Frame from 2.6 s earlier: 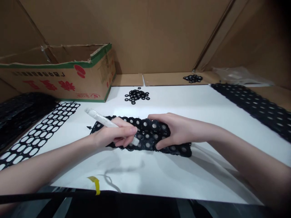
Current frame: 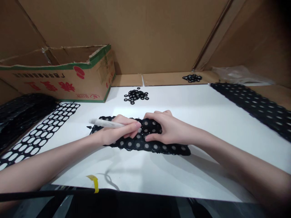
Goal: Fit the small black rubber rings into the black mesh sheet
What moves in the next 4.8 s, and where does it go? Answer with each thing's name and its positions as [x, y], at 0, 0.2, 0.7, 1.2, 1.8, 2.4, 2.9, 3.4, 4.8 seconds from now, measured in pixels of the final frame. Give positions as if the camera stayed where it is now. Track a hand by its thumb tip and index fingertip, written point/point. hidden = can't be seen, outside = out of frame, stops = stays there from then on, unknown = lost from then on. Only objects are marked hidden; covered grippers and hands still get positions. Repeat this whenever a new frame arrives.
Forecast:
white pen-like tool: [115, 125] [112, 131] [113, 137] [115, 140] [109, 143] [114, 146] [115, 117] [118, 121] [119, 125]
black rubber mesh sheet with rings: [141, 136] [141, 135] [142, 134] [142, 135] [142, 135] [142, 135] [144, 132] stops
left hand: [140, 123]/[130, 138] [140, 128]/[130, 146] [142, 132]/[130, 150] [143, 135]/[132, 152] [141, 141]/[129, 159] [145, 149]/[128, 164] [137, 112]/[132, 126] [140, 115]/[132, 128] [142, 124]/[132, 136]
right hand: [144, 137]/[147, 128] [147, 139]/[149, 130] [147, 140]/[150, 129] [146, 151]/[149, 132] [147, 152]/[143, 131] [146, 153]/[138, 130] [145, 117]/[144, 118] [145, 119]/[145, 120] [144, 130]/[147, 124]

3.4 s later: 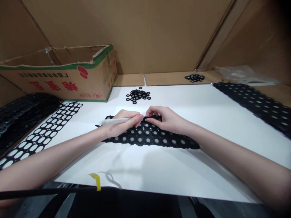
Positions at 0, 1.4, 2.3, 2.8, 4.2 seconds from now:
white pen-like tool: [121, 121] [122, 124] [118, 134] [120, 137] [119, 141]
left hand: [142, 115]/[135, 127] [145, 123]/[135, 135] [145, 132]/[133, 147] [146, 133]/[135, 149] [149, 147]/[132, 160]
right hand: [147, 119]/[148, 119] [146, 130]/[150, 123] [150, 137]/[150, 126] [150, 152]/[149, 129] [150, 150]/[141, 127]

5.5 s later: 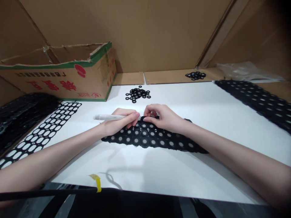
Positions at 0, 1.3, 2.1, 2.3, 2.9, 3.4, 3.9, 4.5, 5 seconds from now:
white pen-like tool: [117, 117] [116, 123] [110, 133] [112, 133] [114, 134] [111, 138] [110, 139] [110, 139] [113, 140]
left hand: [140, 113]/[133, 126] [141, 120]/[130, 134] [140, 128]/[128, 146] [140, 129]/[130, 145] [143, 133]/[129, 147] [141, 133]/[130, 149] [140, 136]/[127, 153] [141, 136]/[127, 153] [144, 141]/[127, 154]
right hand: [144, 118]/[146, 119] [144, 126]/[147, 123] [144, 139]/[149, 125] [144, 139]/[151, 125] [144, 139]/[151, 126] [143, 150]/[137, 126] stops

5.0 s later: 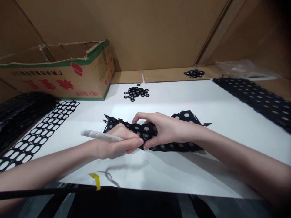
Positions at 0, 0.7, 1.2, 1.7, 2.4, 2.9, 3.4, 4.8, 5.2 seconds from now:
white pen-like tool: [111, 139] [113, 129] [109, 115] [110, 117] [108, 117] [108, 122] [111, 124] [108, 136] [105, 138]
left hand: [142, 139]/[125, 152] [143, 135]/[125, 152] [133, 110]/[126, 125] [133, 111]/[126, 125] [133, 113]/[125, 128] [133, 116]/[124, 132] [137, 120]/[125, 134] [138, 131]/[124, 146] [132, 129]/[124, 145]
right hand: [143, 148]/[133, 126] [148, 146]/[138, 122] [141, 118]/[140, 117] [141, 118]/[141, 117] [139, 124]/[140, 117] [140, 124]/[140, 120] [140, 125]/[141, 120] [139, 135]/[145, 123] [139, 144]/[142, 126]

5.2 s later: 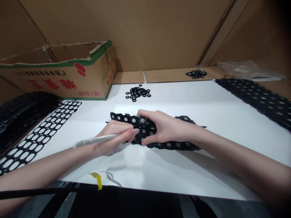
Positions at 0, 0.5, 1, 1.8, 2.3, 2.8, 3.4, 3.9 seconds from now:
white pen-like tool: [107, 138] [105, 139] [107, 140] [107, 113] [109, 116] [104, 117] [106, 121] [106, 123]
left hand: [134, 129]/[126, 145] [135, 134]/[124, 151] [139, 140]/[122, 153] [129, 108]/[122, 122] [131, 111]/[122, 124] [129, 113]/[121, 127] [131, 117]/[121, 131] [132, 118]/[122, 131]
right hand: [141, 145]/[144, 126] [141, 144]/[144, 128] [141, 145]/[135, 123] [138, 115]/[138, 117] [139, 115]/[138, 117] [135, 123]/[137, 117] [136, 124]/[139, 120] [137, 123]/[142, 122]

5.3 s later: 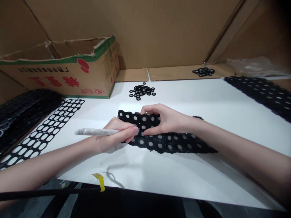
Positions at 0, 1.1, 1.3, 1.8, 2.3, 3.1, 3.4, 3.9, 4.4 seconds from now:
white pen-like tool: [107, 132] [104, 135] [105, 136] [107, 133] [109, 124] [110, 118] [111, 120] [106, 124] [107, 124]
left hand: [138, 128]/[123, 143] [136, 132]/[124, 149] [137, 132]/[124, 150] [139, 136]/[122, 150] [135, 128]/[117, 145] [134, 114]/[126, 127] [136, 116]/[124, 128] [133, 119]/[123, 135] [134, 120]/[123, 134]
right hand: [144, 134]/[146, 122] [143, 142]/[139, 122] [143, 142]/[139, 122] [144, 144]/[140, 123] [141, 123]/[143, 120] [143, 119]/[142, 119] [144, 120]/[141, 120] [141, 126]/[142, 121] [141, 125]/[141, 122]

